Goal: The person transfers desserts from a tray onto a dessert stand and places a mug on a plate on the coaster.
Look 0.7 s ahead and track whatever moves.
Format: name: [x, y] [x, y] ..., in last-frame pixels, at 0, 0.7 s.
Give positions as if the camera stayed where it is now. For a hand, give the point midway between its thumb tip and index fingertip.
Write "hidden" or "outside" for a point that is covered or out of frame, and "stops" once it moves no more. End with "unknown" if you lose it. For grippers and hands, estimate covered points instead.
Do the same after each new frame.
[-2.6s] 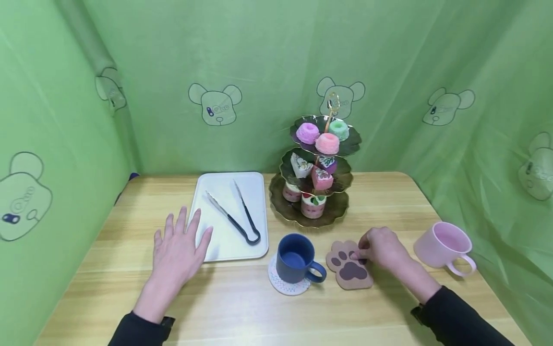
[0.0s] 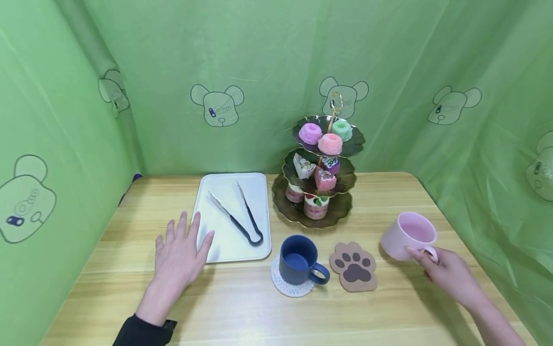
pink mug: [410, 237] [366, 251]
right hand: [421, 262] [378, 273]

